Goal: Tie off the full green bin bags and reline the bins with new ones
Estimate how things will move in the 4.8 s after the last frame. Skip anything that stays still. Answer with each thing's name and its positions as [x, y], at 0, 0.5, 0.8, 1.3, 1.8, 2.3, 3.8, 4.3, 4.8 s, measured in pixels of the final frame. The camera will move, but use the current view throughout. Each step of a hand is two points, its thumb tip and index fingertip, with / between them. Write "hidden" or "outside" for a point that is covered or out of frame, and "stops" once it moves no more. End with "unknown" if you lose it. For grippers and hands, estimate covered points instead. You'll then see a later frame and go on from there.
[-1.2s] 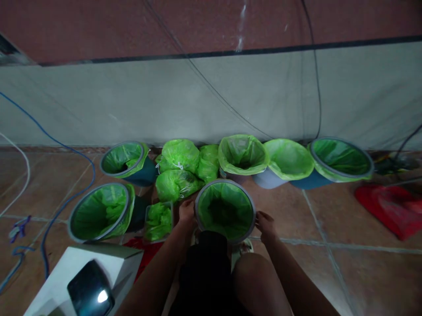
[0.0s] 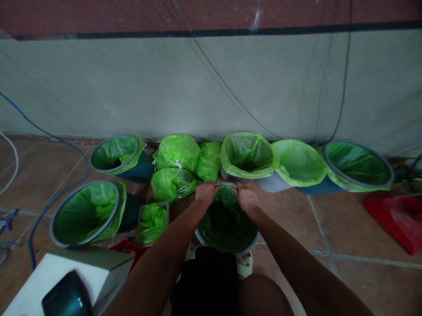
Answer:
left hand: [218, 188]/[213, 187] [223, 191]/[219, 183] [224, 187]/[222, 186] [223, 187]/[222, 186] [220, 187]/[221, 185] [218, 194]/[217, 176] [227, 185]/[230, 182] [223, 188]/[227, 179] [220, 185]/[219, 173]

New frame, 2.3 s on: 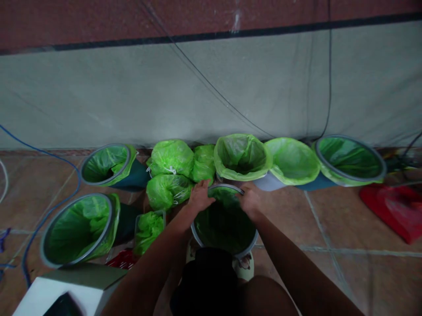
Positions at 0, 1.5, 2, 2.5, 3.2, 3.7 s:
left hand: [213, 199]/[210, 181] [221, 189]/[224, 186] [218, 193]/[221, 183] [214, 190]/[213, 178] [238, 192]/[237, 189] [231, 192]/[234, 182]
right hand: [236, 195]/[238, 194] [239, 194]/[240, 190] [240, 197]/[243, 189] [245, 199]/[244, 197] [247, 199]/[245, 195] unknown

